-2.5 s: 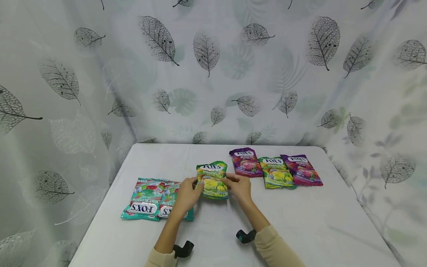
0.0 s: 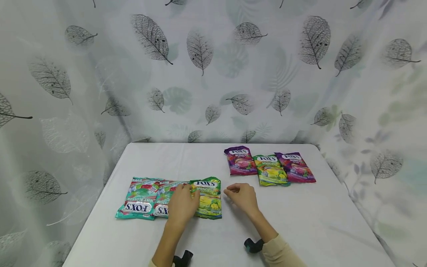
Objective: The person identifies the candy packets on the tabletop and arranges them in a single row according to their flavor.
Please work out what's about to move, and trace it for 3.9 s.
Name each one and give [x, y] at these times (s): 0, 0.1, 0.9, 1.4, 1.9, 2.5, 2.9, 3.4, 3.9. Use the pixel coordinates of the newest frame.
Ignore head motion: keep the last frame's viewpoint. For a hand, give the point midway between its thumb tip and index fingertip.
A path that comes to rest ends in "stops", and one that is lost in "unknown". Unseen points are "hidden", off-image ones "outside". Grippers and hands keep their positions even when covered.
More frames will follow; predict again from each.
left hand: [198, 191] [201, 189] [237, 180] [255, 179] [259, 178] [262, 178] stops
right hand: [228, 191] [233, 188] [275, 167] [274, 166] [275, 165] [279, 168] [286, 170] [286, 166] [286, 164]

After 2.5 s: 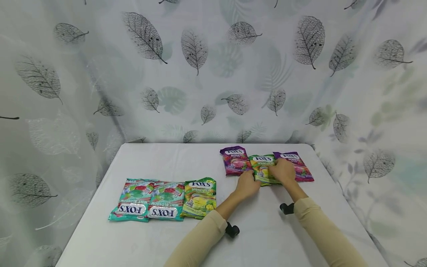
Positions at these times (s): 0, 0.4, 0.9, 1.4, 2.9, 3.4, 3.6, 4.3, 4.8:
green and yellow Fox's candy packet: [264, 169] [265, 170] [266, 170] [266, 169] [261, 168] [257, 170] [255, 171] [247, 175] [243, 179]
left hand: [258, 178] [258, 176] [258, 176] [259, 175] [252, 171] [247, 171] [245, 173] [236, 177] [232, 181]
right hand: [274, 167] [281, 170] [281, 166] [281, 164] [276, 163] [272, 165] [270, 165] [263, 169] [259, 173]

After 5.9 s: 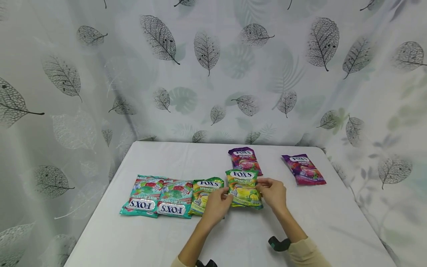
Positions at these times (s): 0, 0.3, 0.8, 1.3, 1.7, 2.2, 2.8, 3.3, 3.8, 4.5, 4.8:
green and yellow Fox's candy packet: [244, 188] [242, 192] [240, 195] stops
left hand: [233, 191] [232, 195] [230, 199] [231, 204] [228, 201] [229, 188] [237, 175] [238, 168] [240, 165] stops
right hand: [260, 184] [258, 187] [256, 190] [254, 192] [255, 193] [260, 189] [266, 173] [265, 165] [262, 161] [258, 162] [258, 161]

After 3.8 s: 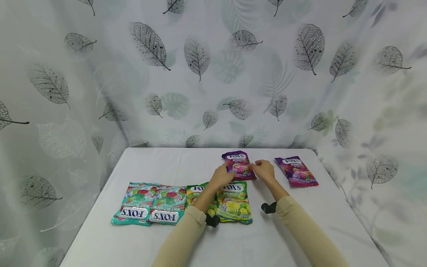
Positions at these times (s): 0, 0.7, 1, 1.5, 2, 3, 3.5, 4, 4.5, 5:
purple Fox's berries candy packet: [239, 165] [238, 165] [239, 165] [240, 163] [242, 163] [246, 163] [247, 164] [249, 165] [250, 166] [252, 168]
left hand: [233, 168] [234, 167] [232, 166] [233, 163] [235, 162] [238, 163] [239, 164] [240, 165] [242, 166] [244, 167]
right hand: [255, 164] [251, 165] [251, 164] [252, 162] [254, 161] [258, 162] [260, 162] [261, 164] [264, 164] [266, 166]

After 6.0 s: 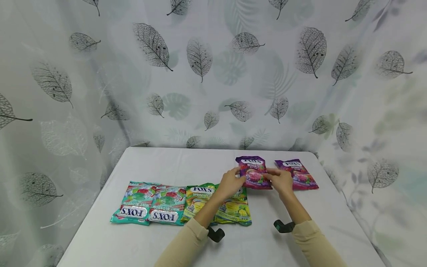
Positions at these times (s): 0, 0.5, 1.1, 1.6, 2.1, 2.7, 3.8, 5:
purple Fox's berries candy packet: [254, 172] [255, 174] [258, 177] [259, 180] [261, 183] [264, 189] [265, 197] [264, 202]
left hand: [245, 171] [246, 173] [248, 176] [250, 179] [252, 183] [255, 189] [255, 198] [255, 204]
right hand: [268, 171] [269, 172] [272, 176] [274, 179] [276, 182] [279, 188] [280, 197] [278, 203]

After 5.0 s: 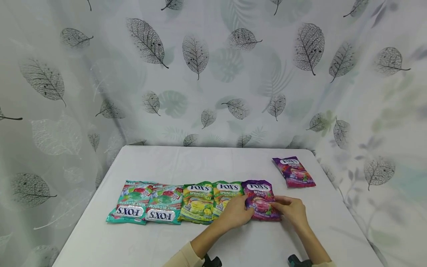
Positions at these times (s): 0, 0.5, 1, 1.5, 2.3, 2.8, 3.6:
left hand: [253, 203] [256, 194] [271, 186] [280, 187] [287, 177] stops
right hand: [275, 201] [280, 195] [295, 178] [302, 170] [307, 167] stops

